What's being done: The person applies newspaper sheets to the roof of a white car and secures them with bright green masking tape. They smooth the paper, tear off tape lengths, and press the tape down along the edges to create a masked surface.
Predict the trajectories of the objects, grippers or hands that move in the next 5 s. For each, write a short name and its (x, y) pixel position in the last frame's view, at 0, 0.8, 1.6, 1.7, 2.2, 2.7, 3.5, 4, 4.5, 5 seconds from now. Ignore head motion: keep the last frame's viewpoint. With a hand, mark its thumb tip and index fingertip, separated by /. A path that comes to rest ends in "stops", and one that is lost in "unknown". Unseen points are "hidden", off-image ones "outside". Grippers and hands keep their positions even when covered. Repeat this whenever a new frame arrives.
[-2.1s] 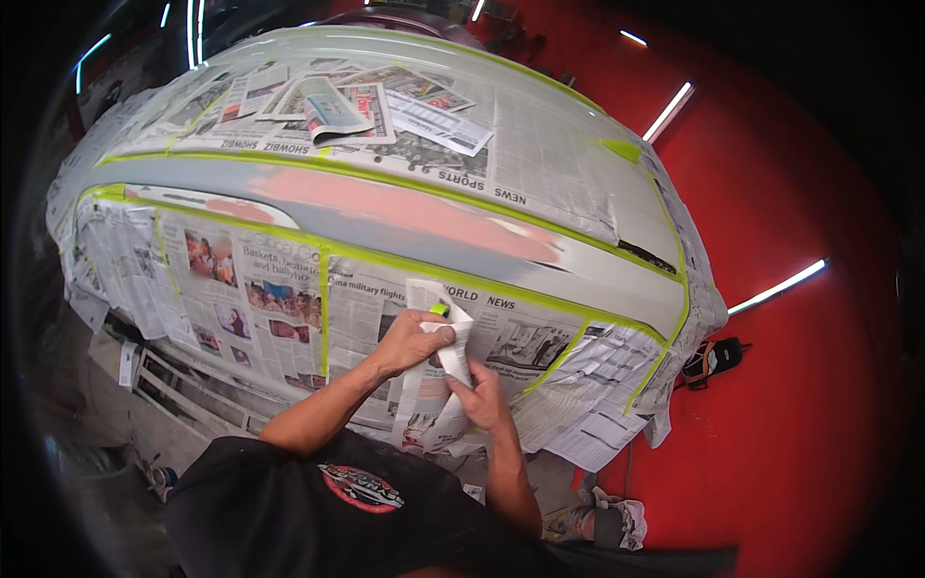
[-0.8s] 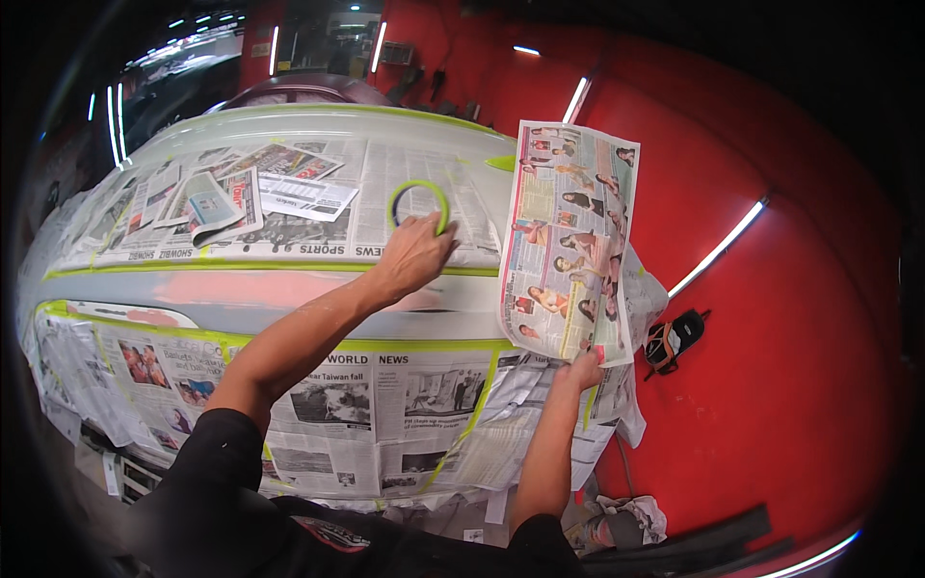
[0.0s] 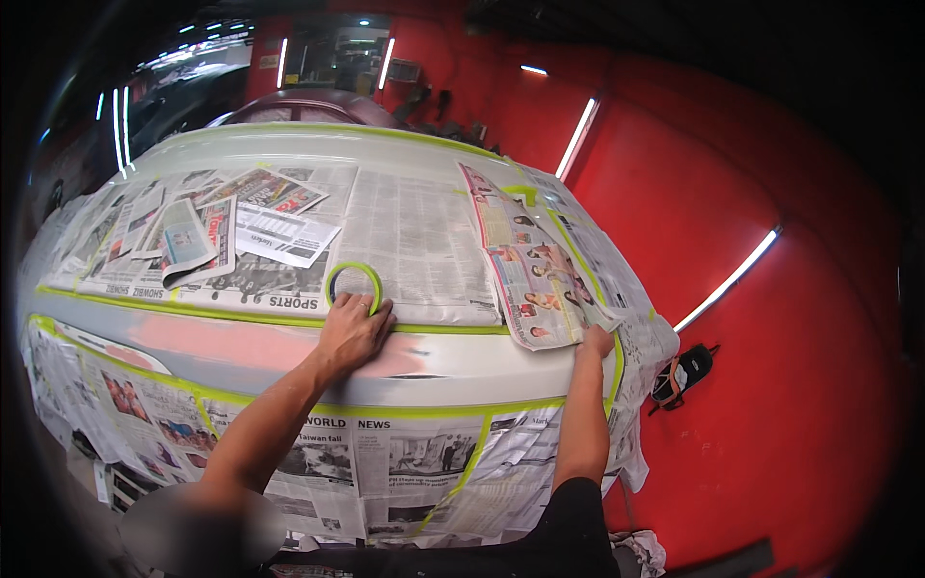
colorful newspaper sheet: (532, 263) (543, 373) (348, 404) (344, 407) (315, 417) (284, 403) (287, 404) (289, 403) (259, 404) (253, 403)
green masking tape roll: (354, 289) (340, 458) (186, 367) (187, 366) (164, 381) (196, 373) (308, 341) (297, 353) (298, 350) (305, 351)
left hand: (393, 319)/(389, 304) (380, 455)/(379, 447) (211, 364)/(217, 376) (210, 363)/(214, 375) (193, 382)/(189, 388) (235, 378)/(226, 359) (238, 379)/(212, 348) (224, 376)/(211, 351) (288, 378)/(271, 360) (292, 375)/(276, 351)
right hand: (594, 324)/(599, 324) (458, 461)/(451, 447) (377, 482)/(382, 477) (390, 465)/(397, 457) (317, 389)/(320, 356) (301, 394)/(302, 357) (308, 371)/(309, 345) (312, 389)/(306, 373) (311, 390)/(305, 378) (312, 389)/(313, 377)

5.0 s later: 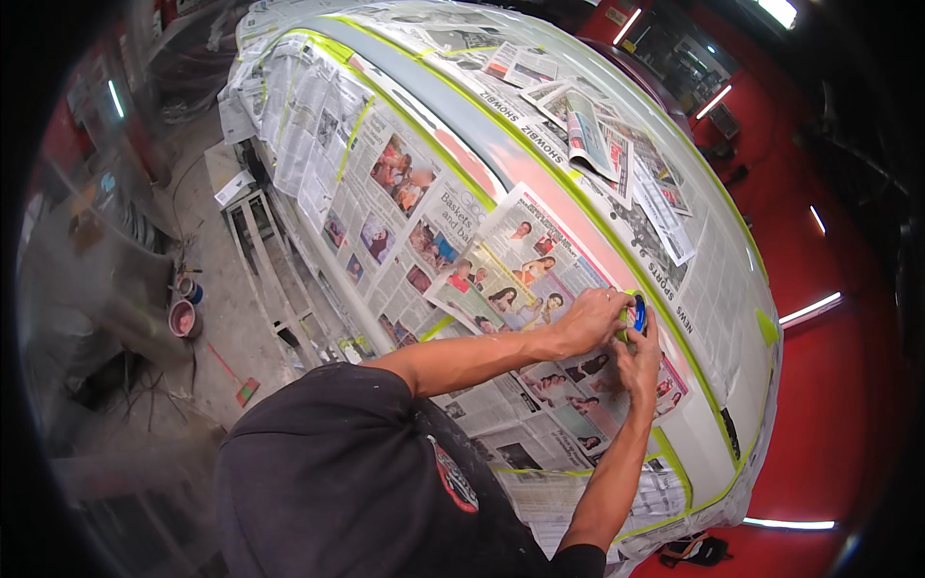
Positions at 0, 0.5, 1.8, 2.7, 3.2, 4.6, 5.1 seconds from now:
colorful newspaper sheet: (561, 306) (561, 306) (552, 312) (580, 336) (578, 335) (590, 343) (577, 342)
green masking tape roll: (634, 315) (628, 324) (646, 328) (690, 376) (678, 376) hidden hidden
left hand: (622, 325)/(630, 300) (617, 308)/(615, 301) (524, 182)/(516, 174) (569, 251)/(544, 193) (566, 250)/(553, 204) (645, 395)/(672, 354) (514, 371)/(517, 323)
right hand: (613, 341)/(620, 334) (613, 346)/(622, 337) (666, 316)/(653, 316) (691, 360)/(691, 362) (676, 364)/(682, 374) (695, 398)/(700, 403) (696, 396)/(705, 395)

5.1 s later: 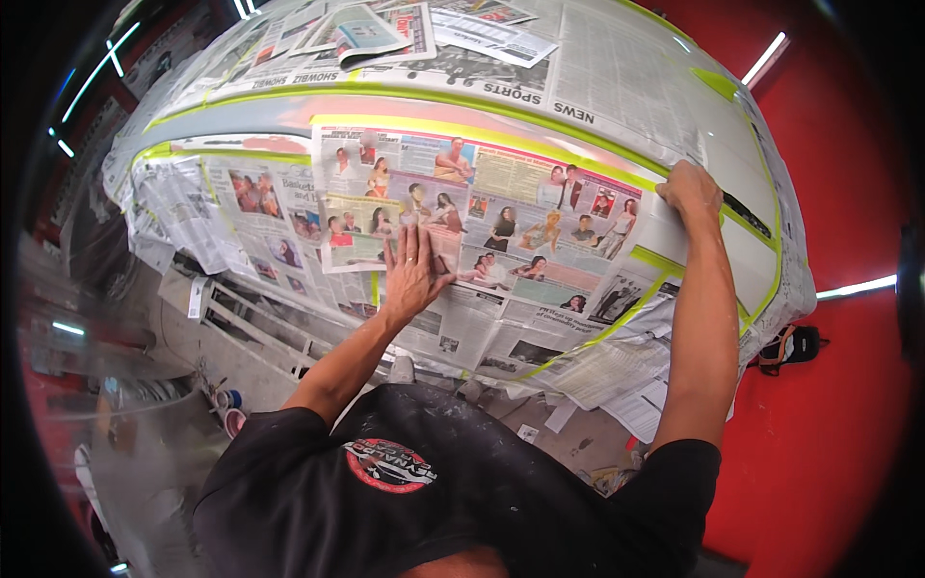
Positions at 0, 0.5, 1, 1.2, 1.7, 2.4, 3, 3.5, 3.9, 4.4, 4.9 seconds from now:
left hand: (455, 279)/(425, 234) (403, 386)/(395, 391) (400, 397)/(393, 402) stops

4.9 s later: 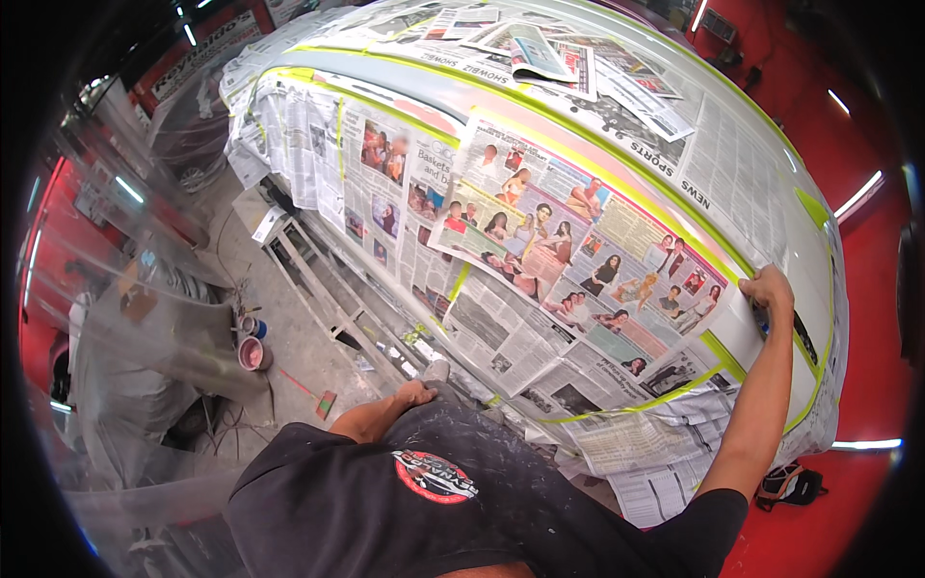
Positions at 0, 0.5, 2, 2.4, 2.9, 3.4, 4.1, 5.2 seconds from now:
colorful newspaper sheet: (584, 234) (584, 234) (584, 234) (584, 234) (584, 234) (584, 234) (592, 259) (602, 270)
left hand: (437, 391)/(426, 394) (438, 392)/(425, 393) (441, 390)/(431, 393) (442, 391)/(430, 394) (435, 389)/(424, 390) (555, 318)/(556, 297) (738, 285)/(739, 268) (739, 285)/(744, 278)
right hand: (744, 286)/(757, 295) (744, 285)/(757, 295) (745, 286)/(759, 294) (745, 285)/(757, 294) (740, 281)/(754, 291) (742, 284)/(750, 289) (760, 290)/(765, 295) (759, 298)/(763, 297)

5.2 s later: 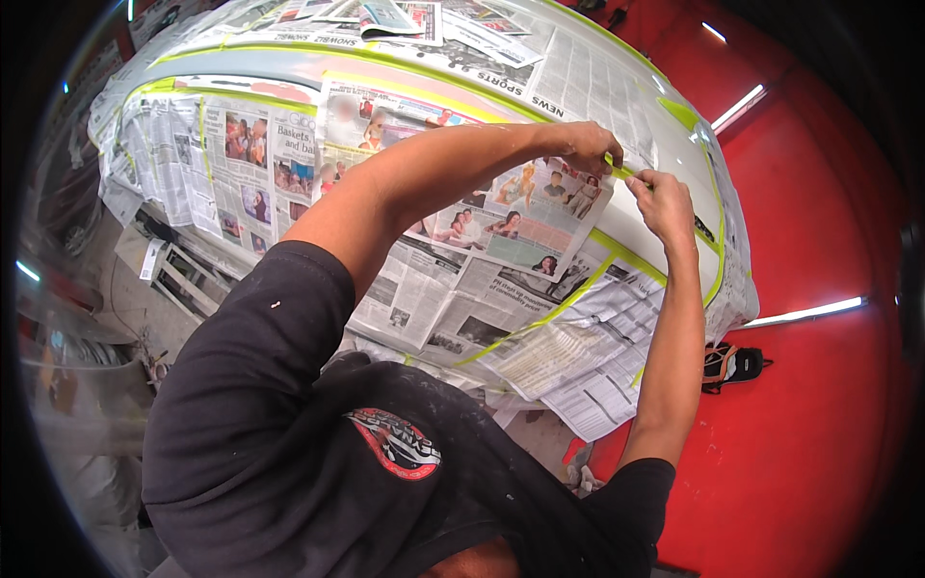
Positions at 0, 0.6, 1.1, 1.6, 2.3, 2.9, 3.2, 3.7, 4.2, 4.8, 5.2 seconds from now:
green masking tape roll: hidden hidden hidden (627, 195) (614, 211) (610, 313) (588, 340) (546, 362) (542, 364) (541, 338) (545, 313)
left hand: (609, 176)/(613, 170) (612, 167)/(621, 156) (610, 178)/(611, 173) (611, 173)/(612, 168) (614, 168)/(613, 163) (606, 154)/(626, 157) (608, 158)/(627, 160) (608, 154)/(627, 158) (605, 154)/(627, 155) (604, 150)/(625, 153) (602, 160)/(625, 161)
right hand: (631, 181)/(636, 181) (632, 177)/(635, 178) (625, 177)/(632, 182) (624, 172)/(627, 179) (634, 176)/(627, 185) (636, 299)/(634, 295) (611, 329)/(614, 327) (563, 347)/(581, 352) (556, 348)/(578, 350) (544, 311)/(557, 308) (545, 275)/(560, 275)

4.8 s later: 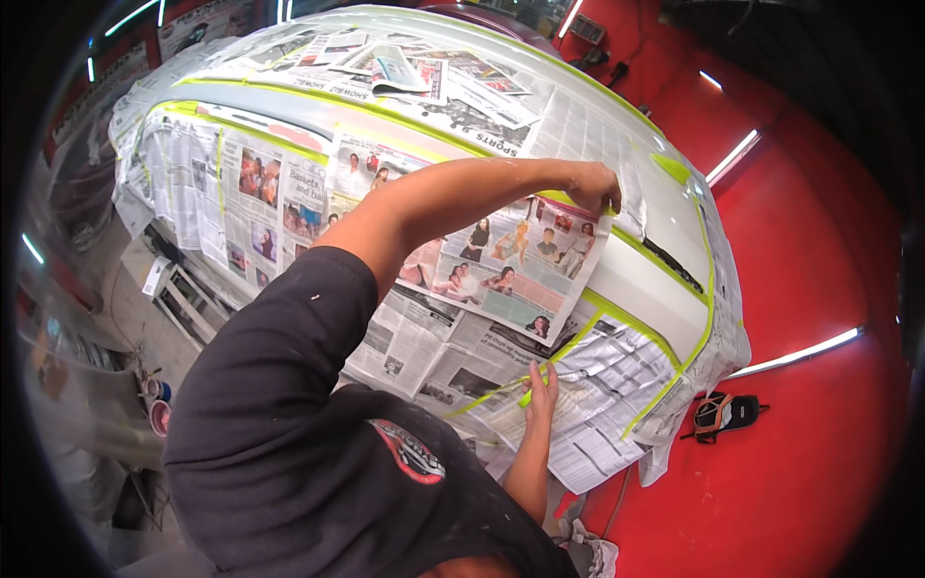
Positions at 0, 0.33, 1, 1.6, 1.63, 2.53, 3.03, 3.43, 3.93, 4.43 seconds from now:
colorful newspaper sheet: (465, 243) (463, 241) (478, 236) (654, 263) (653, 268) (642, 271) (661, 279) (681, 252) (676, 254) (659, 260)
green masking tape roll: (530, 392) (535, 367) (606, 335) (634, 405) (617, 409) (617, 394) (669, 410) (713, 384) (724, 381) (637, 329)
left hand: (594, 210)/(614, 212) (590, 220)/(613, 220) (609, 157)/(635, 156) (712, 149)/(714, 131) (708, 144)/(705, 126) (578, 154)/(572, 149) (591, 159)/(592, 154) (603, 160)/(592, 139) (598, 183)/(596, 171) (590, 168)/(587, 157)
right hand: (534, 365)/(548, 363) (536, 331)/(552, 331) (582, 351)/(581, 341) (623, 386)/(620, 385) (610, 393)/(608, 392) (625, 380)/(641, 383) (687, 389)/(683, 387) (732, 349)/(732, 359) (751, 365)/(744, 364) (646, 335)/(657, 339)

